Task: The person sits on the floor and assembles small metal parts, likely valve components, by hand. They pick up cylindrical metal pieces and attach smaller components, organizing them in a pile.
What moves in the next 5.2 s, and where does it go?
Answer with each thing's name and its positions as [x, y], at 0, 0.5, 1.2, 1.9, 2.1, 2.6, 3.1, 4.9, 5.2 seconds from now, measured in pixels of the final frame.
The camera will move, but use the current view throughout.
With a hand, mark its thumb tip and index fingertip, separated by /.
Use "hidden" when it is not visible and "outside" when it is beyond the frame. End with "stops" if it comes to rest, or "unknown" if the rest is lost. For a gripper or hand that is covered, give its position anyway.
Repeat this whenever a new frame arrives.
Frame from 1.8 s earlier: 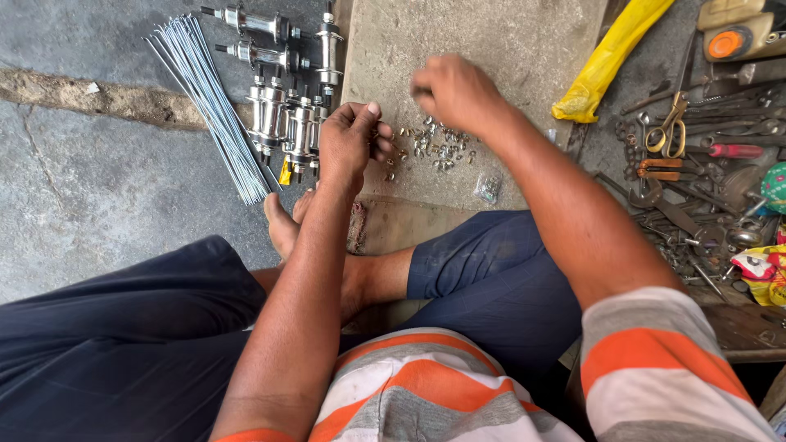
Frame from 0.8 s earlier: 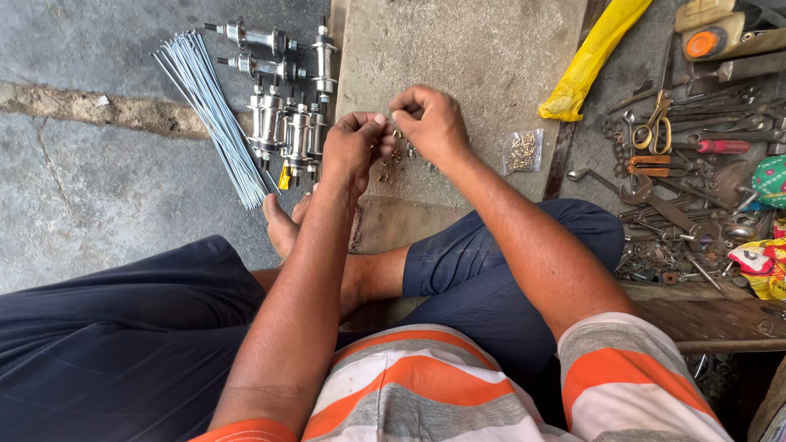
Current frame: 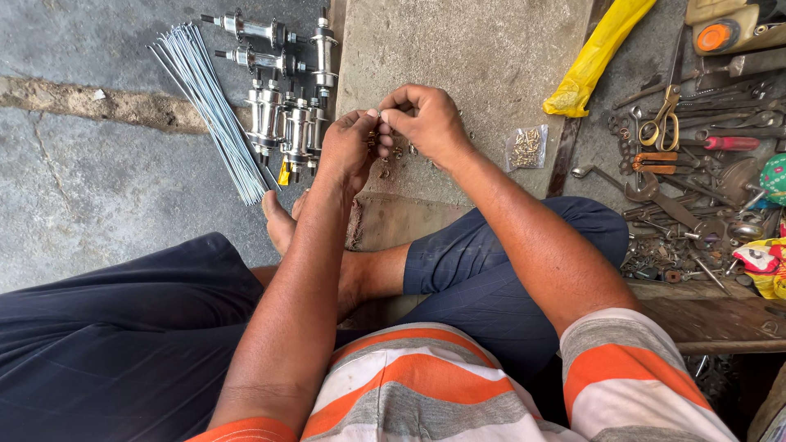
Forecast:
left hand: [372, 112]/[381, 118] [365, 113]/[379, 115] [370, 111]/[372, 115] [386, 118]/[388, 121] [385, 115]/[389, 118] [388, 121]/[393, 117] [386, 117]/[388, 112] [367, 116]/[366, 111] [375, 113]/[373, 112]
right hand: [385, 115]/[386, 111] [392, 103]/[395, 101] [425, 58]/[426, 54] [434, 109]/[438, 108] [409, 117]/[413, 112] [399, 121]/[403, 118] [398, 114]/[402, 111] outside/[439, 1] [440, 75]/[441, 68]

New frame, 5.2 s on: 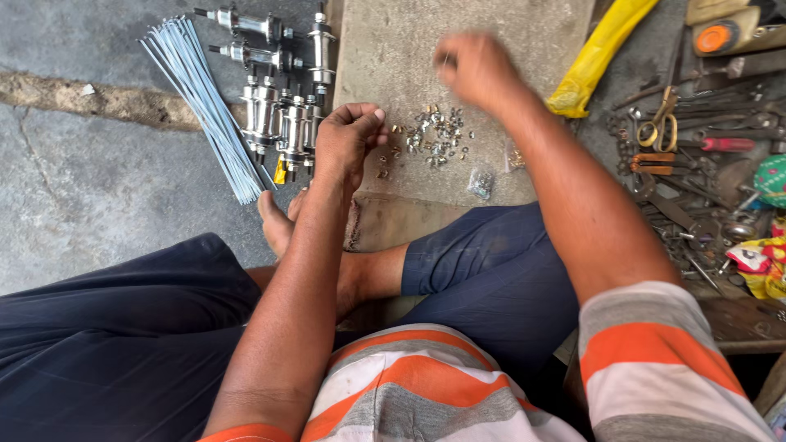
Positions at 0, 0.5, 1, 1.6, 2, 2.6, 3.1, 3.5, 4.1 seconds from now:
small silver metal fitting: hidden hidden hidden hidden hidden hidden [438, 115] [394, 126] [387, 124]
left hand: [379, 112]/[376, 110] [382, 111]/[378, 116] [395, 116]/[397, 123] [388, 115]/[397, 123] [372, 121]/[382, 116] [383, 121]/[386, 117] [395, 125]/[395, 128] [386, 117]/[391, 126] [378, 114]/[391, 131]
right hand: [444, 74]/[445, 65] [454, 116]/[457, 109] [413, 122]/[418, 115] [403, 124]/[404, 118] [455, 17]/[455, 13] [464, 108]/[461, 99] [446, 117]/[448, 114] [397, 127]/[397, 123] [396, 132]/[401, 125]

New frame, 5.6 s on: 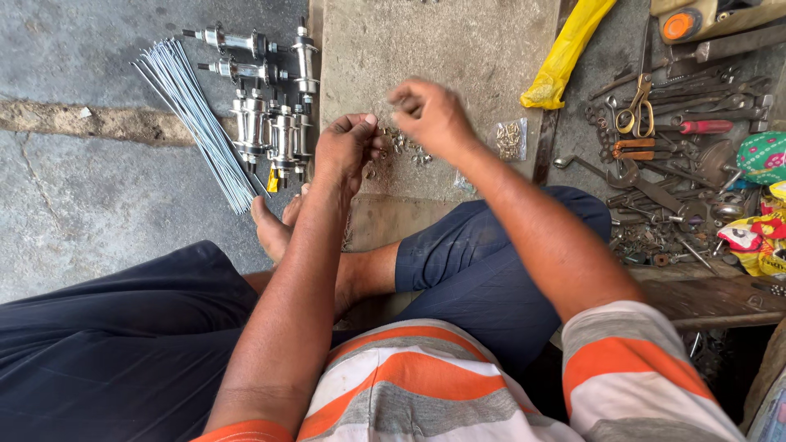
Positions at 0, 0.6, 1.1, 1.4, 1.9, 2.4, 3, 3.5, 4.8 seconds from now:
handful of small brass parts: [368, 146] [365, 144] [352, 134] [356, 128] hidden hidden hidden [351, 132] hidden
small silver metal fitting: [393, 112] [368, 117] [361, 47] [357, 6] hidden hidden hidden hidden hidden
left hand: [371, 118]/[373, 122] [361, 112]/[369, 120] [347, 122]/[357, 107] [345, 109]/[351, 111] [339, 101]/[340, 105] [367, 118]/[369, 118] [362, 118]/[362, 114] [344, 117]/[351, 110] [351, 108]/[355, 108]
right hand: [400, 118]/[400, 109] [372, 118]/[371, 113] [362, 27]/[362, 22] [360, 18]/[364, 5] [373, 139]/[371, 130] [376, 110]/[375, 105] [371, 120]/[370, 114] [357, 40]/[356, 34] [384, 132]/[384, 127]

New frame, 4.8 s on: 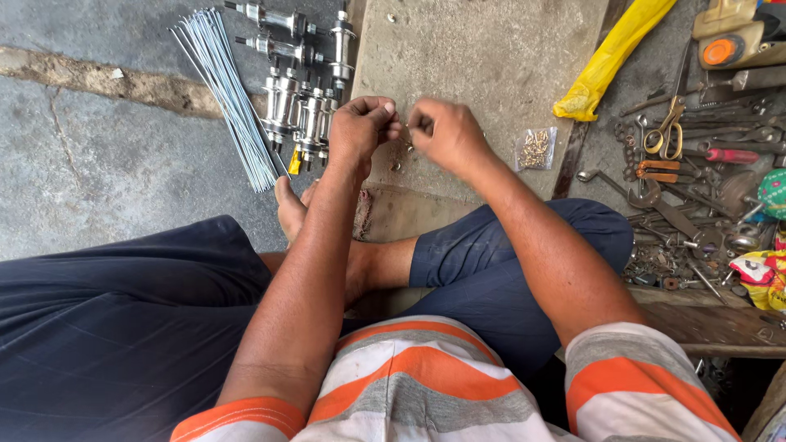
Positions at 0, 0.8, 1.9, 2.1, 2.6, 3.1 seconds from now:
left hand: [385, 104]/[389, 104] [394, 108]/[399, 112] [382, 106]/[383, 111] [372, 96]/[375, 103] [372, 96]/[372, 98] [388, 100]/[385, 108]
right hand: [415, 132]/[416, 127] [408, 115]/[406, 108] [412, 13]/[417, 6] [410, 33]/[416, 25] [412, 156]/[416, 140] [411, 157]/[420, 150]

